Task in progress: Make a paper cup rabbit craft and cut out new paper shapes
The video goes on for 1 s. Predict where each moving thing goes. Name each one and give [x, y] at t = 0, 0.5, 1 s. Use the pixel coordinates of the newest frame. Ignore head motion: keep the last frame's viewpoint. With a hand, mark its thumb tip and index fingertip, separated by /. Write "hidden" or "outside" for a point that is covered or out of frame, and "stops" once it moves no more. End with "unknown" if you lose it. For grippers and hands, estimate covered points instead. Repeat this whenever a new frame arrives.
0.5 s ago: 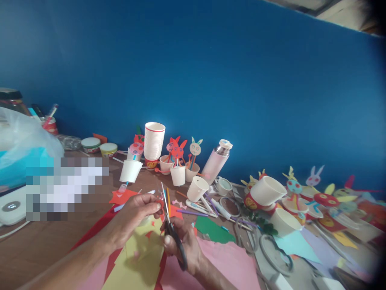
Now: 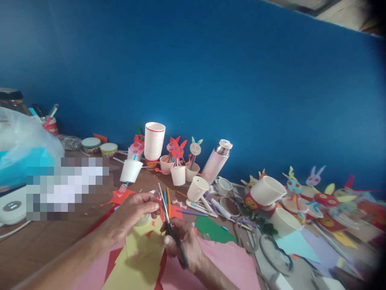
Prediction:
black-handled scissors: [171, 229] [182, 214] [187, 213]
small red paper piece: [161, 206] [164, 209] [172, 223]
left hand: [161, 203]/[160, 209] [166, 204]/[163, 212] [175, 222]/[168, 232]
right hand: [162, 247]/[162, 234] [174, 222]/[175, 212] [173, 224]/[178, 210]

